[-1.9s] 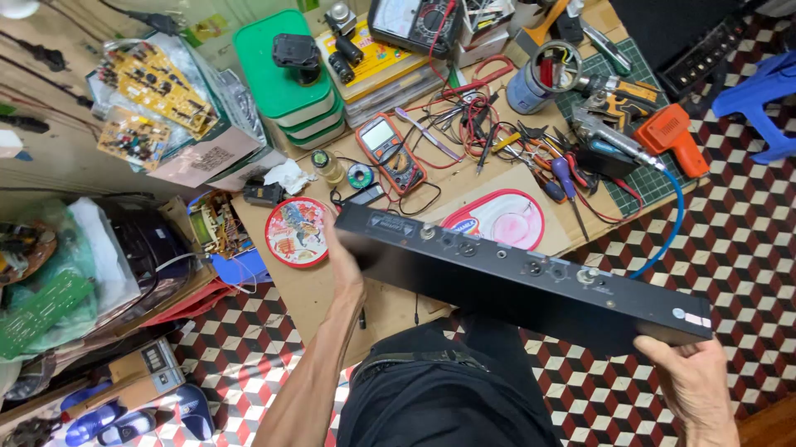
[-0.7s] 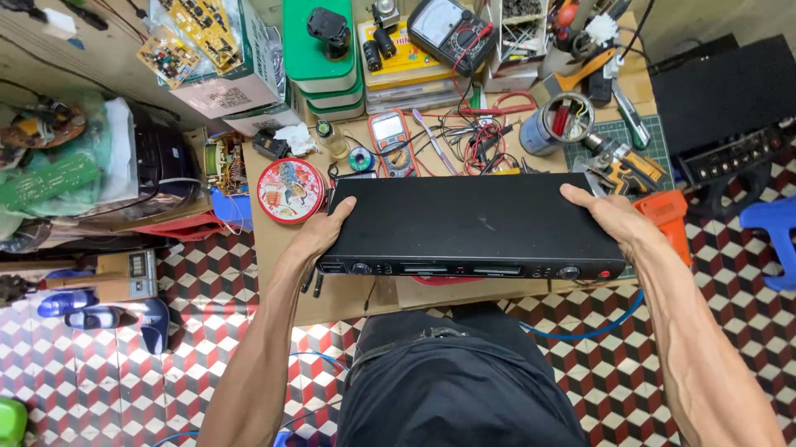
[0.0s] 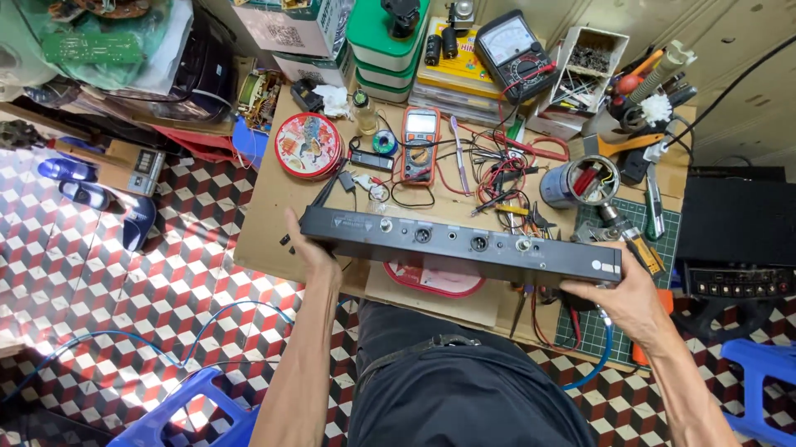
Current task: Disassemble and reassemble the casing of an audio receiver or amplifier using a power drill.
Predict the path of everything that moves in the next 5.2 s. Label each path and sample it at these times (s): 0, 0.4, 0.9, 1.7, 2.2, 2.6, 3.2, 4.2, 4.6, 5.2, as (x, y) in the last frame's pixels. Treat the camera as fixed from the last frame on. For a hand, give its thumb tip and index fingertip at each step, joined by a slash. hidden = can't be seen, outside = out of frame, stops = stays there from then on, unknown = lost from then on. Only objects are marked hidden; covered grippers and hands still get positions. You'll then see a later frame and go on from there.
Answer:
black audio receiver: (458, 246) (460, 254) (457, 258) (482, 251) (470, 252) (471, 251) stops
metal air spray gun with blue hose: (587, 235) (587, 235) (587, 235) (587, 235) (587, 235) (592, 239) (693, 291) (659, 255) (560, 250) (536, 249)
left hand: (285, 214)/(320, 206) (285, 216)/(330, 227) (495, 289)/(486, 241) (492, 278)/(489, 237) (499, 277)/(505, 243) stops
right hand: (565, 288)/(582, 254) (565, 293)/(574, 256) (570, 299)/(589, 246) (597, 319)/(619, 315) (633, 277)/(621, 278) (579, 255)/(603, 242) (657, 309)/(688, 308) (641, 282)/(662, 268) (548, 294)/(561, 277) (622, 285)/(630, 283)

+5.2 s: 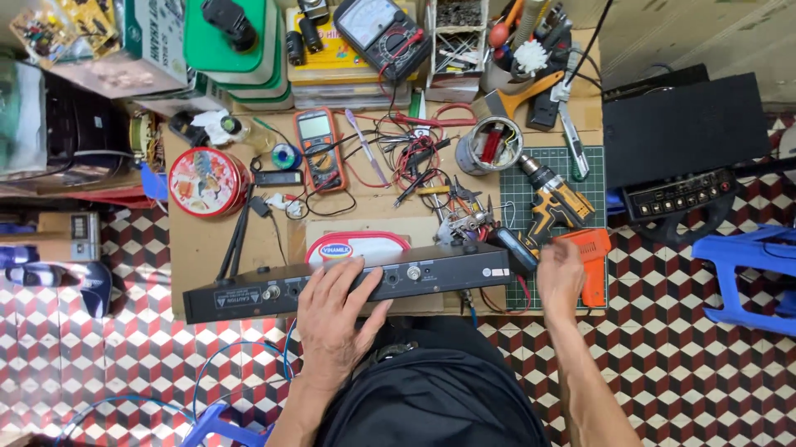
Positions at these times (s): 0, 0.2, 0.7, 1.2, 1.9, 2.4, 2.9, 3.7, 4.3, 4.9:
black audio receiver: (348, 283) (349, 292) (356, 292) (322, 304) (343, 307) (383, 294) (404, 283) (412, 279) stops
yellow and black cordless drill: (553, 207) (552, 208) (594, 222) (690, 387) (685, 401) (658, 310) (657, 295) (665, 297) (645, 297) (649, 293)
left hand: (384, 303)/(373, 269) (386, 306)/(374, 274) (396, 309)/(382, 276) (424, 314)/(418, 272) (466, 318)/(458, 261) (503, 281)/(486, 249) (499, 279)/(486, 245) (495, 274)/(481, 245) (499, 270)/(483, 246) (502, 267)/(484, 247)
right hand: (545, 248)/(555, 241) (527, 229)/(531, 236) (567, 236)/(573, 235) (690, 401)/(667, 365) (673, 389)/(664, 347) (638, 311)/(608, 295) (632, 296)/(605, 286) (640, 300)/(607, 295) (621, 302)/(592, 297) (625, 300)/(596, 292)

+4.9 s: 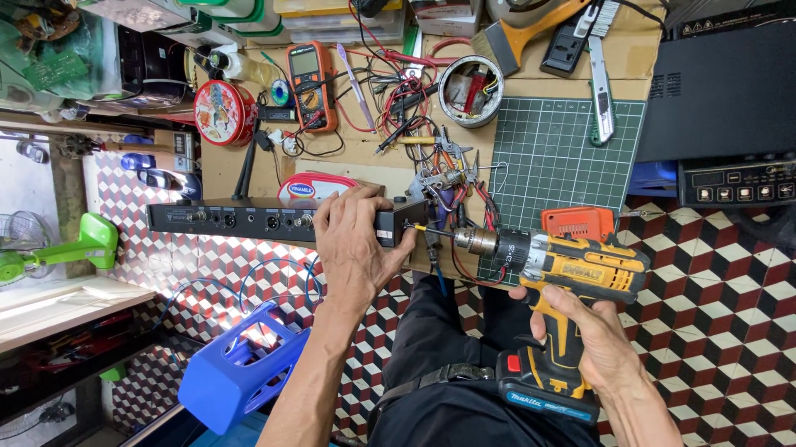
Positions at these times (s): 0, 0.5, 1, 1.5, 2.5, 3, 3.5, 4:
black audio receiver: (286, 220) (285, 221) (286, 221) (284, 222) (280, 223) (281, 223) (278, 220) (270, 222)
yellow and black cordless drill: (568, 288) (574, 282) (575, 275) (576, 269) (579, 271) (577, 275) (584, 283) (656, 323)
left hand: (410, 229)/(382, 203) (410, 227)/(384, 205) (411, 229)/(386, 206) (418, 238)/(387, 204) (412, 238)/(389, 205) (408, 241)/(406, 222) (408, 231)/(404, 223) (504, 231)/(504, 221)
right hand: (549, 291)/(533, 277) (551, 289)/(537, 273) (553, 283)/(541, 265) (549, 282)/(541, 270) (552, 280)/(538, 269) (551, 282)/(538, 270) (564, 287)/(554, 271) (632, 312)/(626, 293)

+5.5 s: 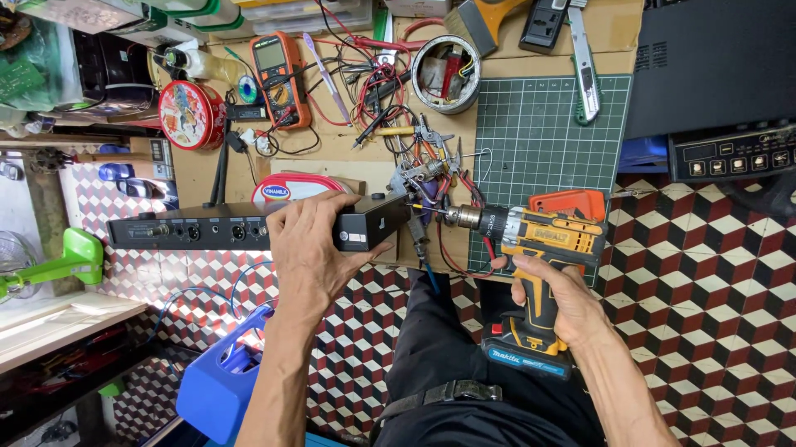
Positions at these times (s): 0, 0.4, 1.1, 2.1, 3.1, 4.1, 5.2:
yellow and black cordless drill: (542, 255) (542, 255) (544, 257) (544, 254) (550, 226) (555, 227) (614, 269)
left hand: (388, 244)/(351, 195) (387, 244)/(354, 197) (389, 244)/(356, 200) (391, 242)/(357, 199) (390, 244)/(363, 204) (388, 253)/(353, 191) (458, 236)/(472, 229)
right hand: (519, 260)/(510, 260) (516, 259)/(508, 257) (518, 263)/(512, 258) (517, 259)/(510, 253) (527, 233)/(520, 230) (532, 237)/(525, 231) (593, 265)/(581, 249)

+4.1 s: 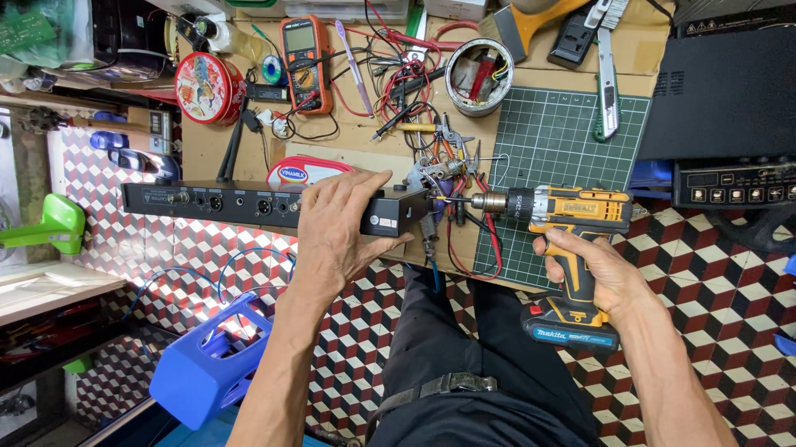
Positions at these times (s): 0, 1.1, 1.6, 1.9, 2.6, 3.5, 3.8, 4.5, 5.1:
yellow and black cordless drill: (572, 230) (626, 276) (630, 305) (633, 318) (553, 261) (559, 270) (559, 270) (559, 268) (571, 247)
left hand: (409, 239)/(383, 172) (474, 231)/(486, 226) (500, 189)/(504, 187) (488, 182)/(497, 184) (348, 227)/(390, 199) (261, 208)/(224, 189) (283, 194)/(245, 166) (284, 190)/(249, 164) (290, 193)/(271, 181)
right hand: (549, 237)/(541, 232) (606, 271)/(594, 254) (607, 297)/(601, 283) (610, 311)/(602, 296) (530, 263)/(521, 258) (536, 273)/(526, 265) (537, 273)/(525, 264) (537, 273)/(527, 269) (545, 256)/(538, 252)

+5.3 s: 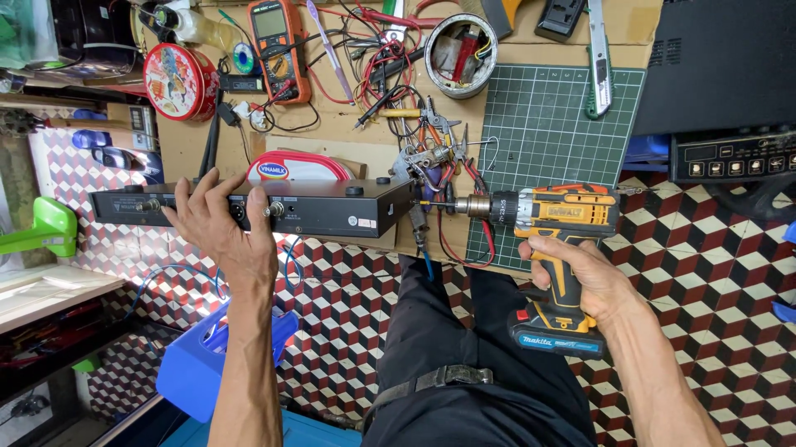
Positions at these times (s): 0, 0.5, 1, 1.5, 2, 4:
yellow and black cordless drill: (561, 233) (560, 233) (561, 240) (586, 255) (605, 261) hidden
left hand: (263, 191)/(244, 178) (264, 189)/(240, 175) (266, 189)/(239, 174) (284, 253)/(268, 235) (420, 198)/(426, 190) (285, 245)/(241, 192)
right hand: (533, 244)/(527, 238) (534, 244)/(527, 239) (537, 249)/(527, 239) (560, 255)/(549, 247) (583, 260)/(574, 247) unknown

